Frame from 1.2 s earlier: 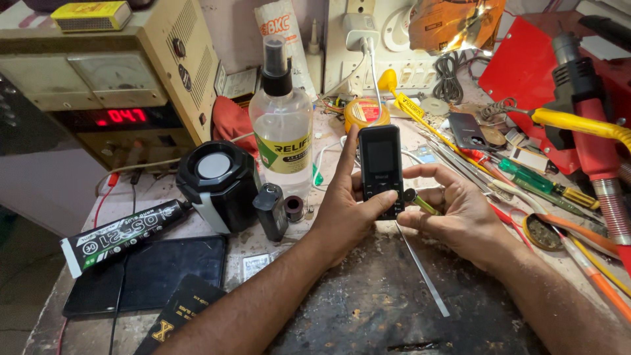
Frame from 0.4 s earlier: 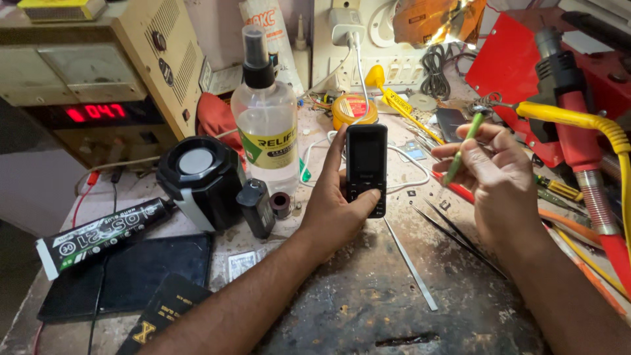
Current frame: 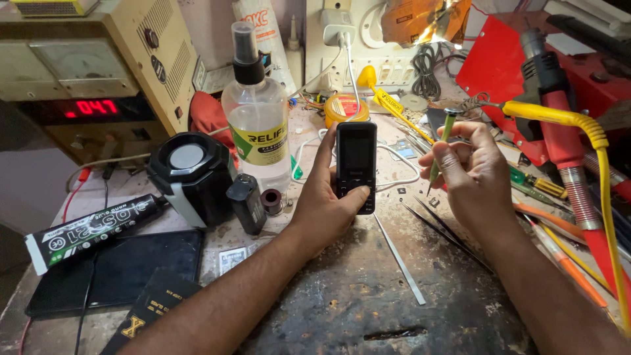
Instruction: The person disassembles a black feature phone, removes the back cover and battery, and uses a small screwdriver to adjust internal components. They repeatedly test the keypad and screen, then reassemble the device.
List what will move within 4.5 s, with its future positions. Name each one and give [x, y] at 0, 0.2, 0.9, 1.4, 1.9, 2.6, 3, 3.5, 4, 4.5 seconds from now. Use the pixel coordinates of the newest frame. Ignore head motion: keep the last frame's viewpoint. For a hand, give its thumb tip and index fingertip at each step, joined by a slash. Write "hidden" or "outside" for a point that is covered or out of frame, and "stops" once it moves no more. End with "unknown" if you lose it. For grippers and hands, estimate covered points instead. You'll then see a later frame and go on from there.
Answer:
small green screwdriver: [441, 150] [438, 150] [443, 156] [426, 160] [424, 163] [418, 160] [418, 142] [410, 152] [410, 161] [410, 165]
left hand: [365, 191]/[331, 126] [365, 194]/[330, 119] [365, 195]/[342, 118] [363, 196]/[341, 118] [364, 194]/[342, 116] [365, 196]/[344, 118] stops
right hand: [438, 144]/[443, 134] [434, 145]/[441, 135] [435, 150]/[450, 136] [419, 164]/[436, 121] [415, 164]/[430, 116] [408, 166]/[416, 115] [407, 154]/[426, 105] [409, 166]/[407, 125] [403, 168]/[398, 137] [410, 172]/[398, 140]

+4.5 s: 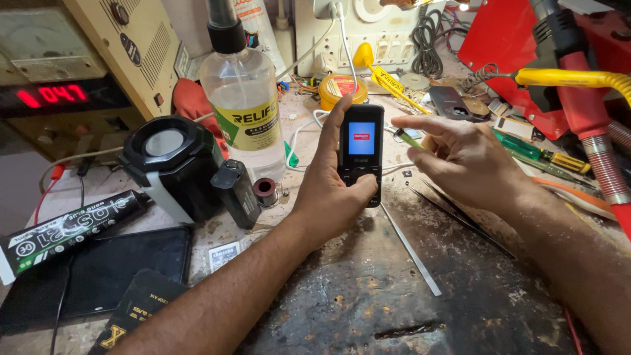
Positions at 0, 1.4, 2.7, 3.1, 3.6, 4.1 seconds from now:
black feature phone: [362, 155] [357, 148] [345, 140] [357, 147] [374, 162] [378, 178]
small green screwdriver: [414, 144] [427, 162] [406, 172] [429, 151] [422, 157] [424, 159]
thin flat metal strip: [411, 250] [411, 250] hidden [447, 223] stops
left hand: [369, 180]/[343, 96] [366, 169]/[318, 98] [358, 161]/[315, 106] [367, 167]/[332, 111] [361, 164]/[365, 139] [330, 144]/[336, 129]
right hand: [415, 151]/[400, 118] [407, 175]/[399, 160] [383, 181]/[386, 173] [396, 161]/[396, 152] [391, 166]/[389, 173] [392, 174]/[397, 184]

